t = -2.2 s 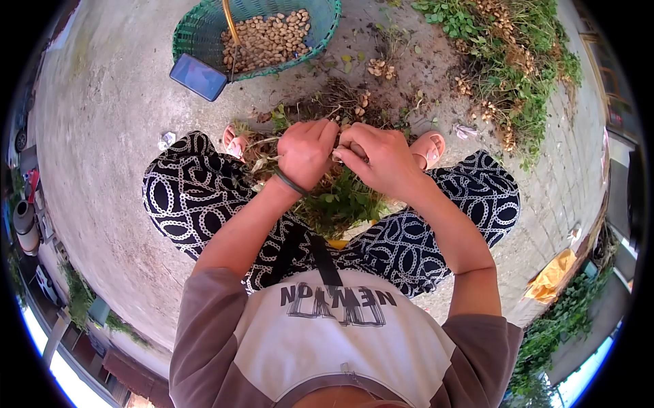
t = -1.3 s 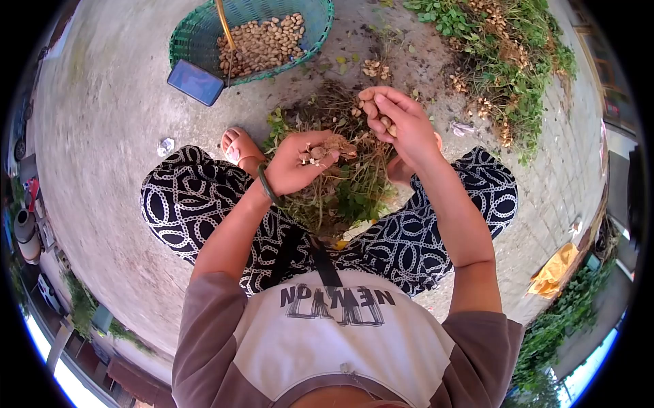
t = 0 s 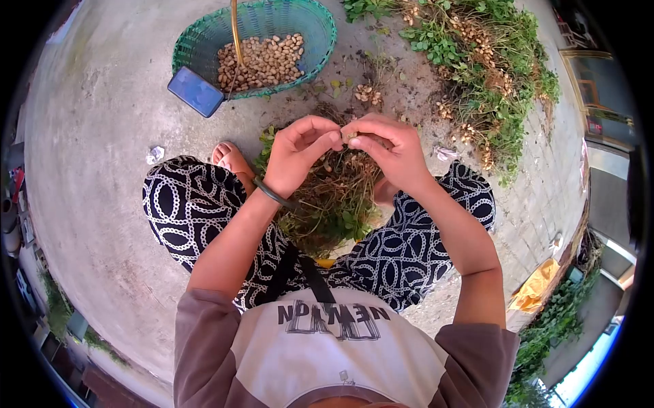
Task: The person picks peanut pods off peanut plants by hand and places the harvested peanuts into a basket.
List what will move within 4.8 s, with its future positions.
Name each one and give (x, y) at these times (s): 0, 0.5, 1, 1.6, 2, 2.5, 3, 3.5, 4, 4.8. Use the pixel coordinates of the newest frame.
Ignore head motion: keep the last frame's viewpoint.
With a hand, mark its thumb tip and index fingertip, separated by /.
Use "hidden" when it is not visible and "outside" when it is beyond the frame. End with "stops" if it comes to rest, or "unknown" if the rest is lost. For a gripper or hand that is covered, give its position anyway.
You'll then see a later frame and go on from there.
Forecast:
single peanut pod: (344, 138) (359, 148) (354, 150) (359, 146) (354, 148) (393, 284) hidden hidden hidden hidden
left hand: (335, 136)/(339, 130) (349, 145)/(355, 139) (350, 153)/(348, 150) (340, 146)/(341, 146) (347, 153)/(346, 147) (328, 140)/(339, 148) (325, 144)/(335, 149) (324, 148)/(332, 153) (316, 148)/(324, 152) (307, 131)/(310, 140)
right hand: (355, 141)/(349, 129) (367, 146)/(359, 135) (364, 155)/(366, 150) (368, 146)/(359, 138) (364, 149)/(354, 143) (409, 291)/(386, 274) outside/(391, 401) outside outside (331, 242)/(325, 228)

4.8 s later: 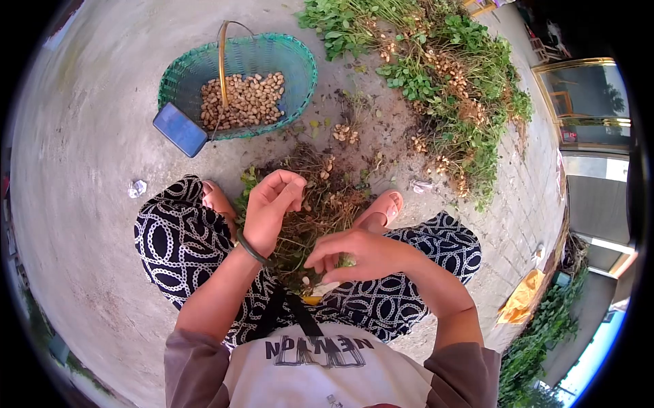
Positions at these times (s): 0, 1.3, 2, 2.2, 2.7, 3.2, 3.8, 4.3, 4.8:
peanut plant with small pod cluster: (327, 168) (317, 183) (320, 180) (319, 183) (317, 183) (321, 187) (324, 208) (326, 211) (319, 203)
handful of peanut pods: hidden hidden hidden hidden (356, 179) (361, 191) (351, 199) (357, 155) (348, 201)
left hand: (299, 180)/(301, 188) (318, 189)/(324, 197) (331, 197)/(334, 191) (329, 197)/(331, 196) (328, 197)/(334, 197) (330, 196)/(333, 197) (336, 220)/(328, 219) (339, 217)/(321, 220) (318, 212)/(314, 199)
right hand: (325, 281)/(318, 269) (343, 209)/(324, 196) (338, 199)/(344, 190) (337, 198)/(341, 193) (360, 175)/(345, 178) (340, 197)/(341, 187) (334, 213)/(329, 196) (355, 159)/(352, 162) (325, 207)/(331, 203)

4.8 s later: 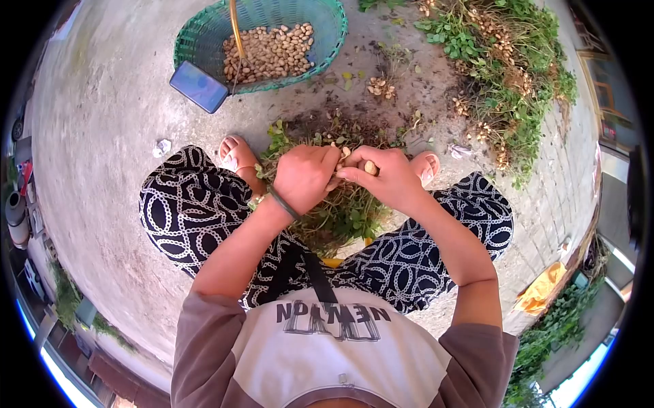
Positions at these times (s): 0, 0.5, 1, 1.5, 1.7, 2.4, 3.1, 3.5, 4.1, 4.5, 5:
peanut plant with small pod cluster: (338, 166) (342, 167) (332, 172) (323, 174) hidden hidden hidden hidden hidden hidden hidden
peanut plant with dense pod cluster: (381, 87) (381, 87) (381, 87) (381, 87) (381, 87) (373, 123) (338, 138) (346, 145) (340, 145) (336, 148) (332, 150)
handful of peanut pods: (370, 167) (369, 165) (369, 148) hidden hidden hidden hidden hidden hidden hidden hidden
handful of peanut pods: hidden hidden hidden hidden hidden hidden hidden hidden hidden (390, 138) (373, 153)
left hand: (336, 177)/(330, 163) (338, 179)/(337, 160) (335, 188)/(321, 173) (329, 211)/(326, 180) (329, 215)/(326, 183) (344, 200)/(337, 170) (347, 157)/(355, 143) (352, 158)/(361, 152) (342, 160)/(347, 149) (336, 163)/(344, 156) (336, 164)/(343, 161)
right hand: (342, 173)/(351, 168) (349, 167)/(350, 166) (346, 155)/(348, 156) (367, 40)/(369, 33) (376, 76)/(373, 61) (383, 129)/(385, 131) (351, 185)/(363, 165) (359, 173)/(374, 158) (353, 171)/(358, 159) (390, 140)/(379, 144) (360, 157)/(365, 151)

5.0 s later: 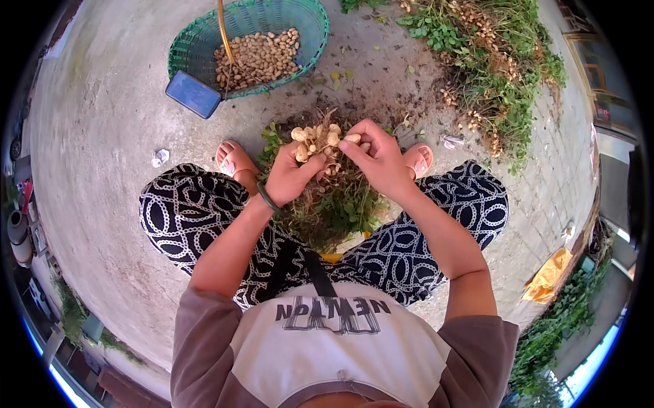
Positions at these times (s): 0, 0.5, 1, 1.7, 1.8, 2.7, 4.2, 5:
peanut plant with dense pod cluster: (318, 144) (322, 154) (328, 161) (330, 161) (327, 161) (315, 161) (315, 156) (307, 172)
handful of peanut pods: (356, 141) (351, 142) hidden hidden hidden (381, 142) (347, 147) (332, 167)
left hand: (321, 155)/(328, 152) (320, 168)/(333, 161) (337, 175)/(341, 170) (339, 171)/(334, 172) (337, 171)/(332, 173) (325, 164)/(332, 162) (325, 162)/(322, 164) (310, 178)/(316, 183)
right hand: (343, 145)/(348, 141) (345, 145)/(331, 138) (351, 137)/(343, 150) (339, 135)/(334, 146) (335, 134)/(332, 141) (377, 119)/(371, 131) (331, 153)/(335, 144) (323, 172)/(321, 180)

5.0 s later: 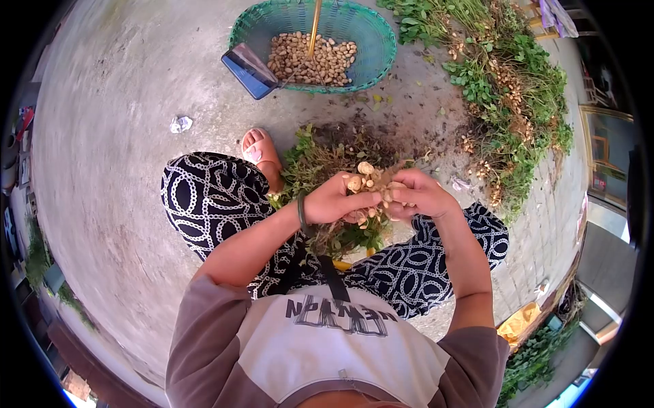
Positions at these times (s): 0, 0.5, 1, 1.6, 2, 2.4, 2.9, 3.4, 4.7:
peanut plant with dense pod cluster: (369, 187) (368, 190) (375, 214) (404, 220) (395, 204) (394, 198) (388, 198) (385, 191) (373, 197)
handful of peanut pods: (399, 190) (385, 62) hidden hidden hidden hidden hidden hidden hidden
handful of peanut pods: hidden hidden hidden (417, 190) (421, 198) (417, 189) (412, 179) (407, 168) hidden
left hand: (378, 195)/(379, 200) (380, 205)/(374, 205) (383, 223)/(379, 221) (406, 230)/(390, 228) (400, 220)/(394, 208) (399, 212)/(391, 205) (398, 203)/(385, 202) (397, 196)/(387, 198) (304, 181)/(278, 183)
right hand: (392, 192)/(383, 198) (403, 54)/(401, 59) (367, 212)/(374, 201) (411, 180)/(406, 191) (403, 206)/(400, 192) (422, 176)/(410, 179) (396, 183)/(392, 186) (414, 165)/(404, 163) (359, 203)/(385, 202)

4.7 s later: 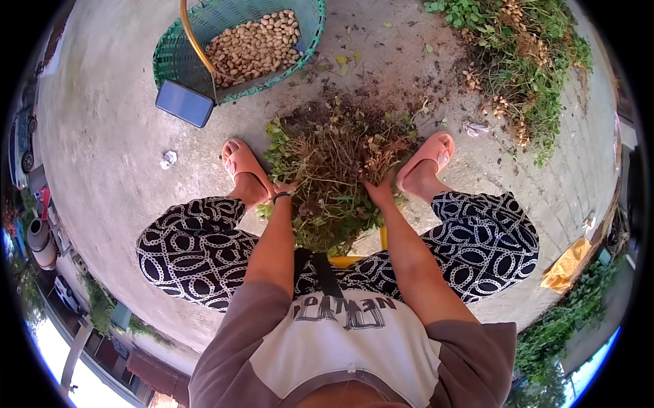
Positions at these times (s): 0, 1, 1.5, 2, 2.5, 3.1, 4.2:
leafy peanut plant with large pods: (472, 80) (472, 80) (450, 62) (382, 71) (367, 129) (384, 114) (322, 151)
left hand: (295, 173)/(274, 180) (321, 171)/(323, 137) (322, 166)/(326, 129) (356, 147)/(338, 92) (346, 137)/(337, 132) (353, 112)/(359, 98) (335, 173)/(352, 167)
right hand: (358, 181)/(390, 170) (442, 90)/(453, 93) (472, 56)/(474, 68) (420, 82)/(404, 77) (383, 201)/(390, 180) (405, 141)/(408, 112) (379, 151)/(376, 129)

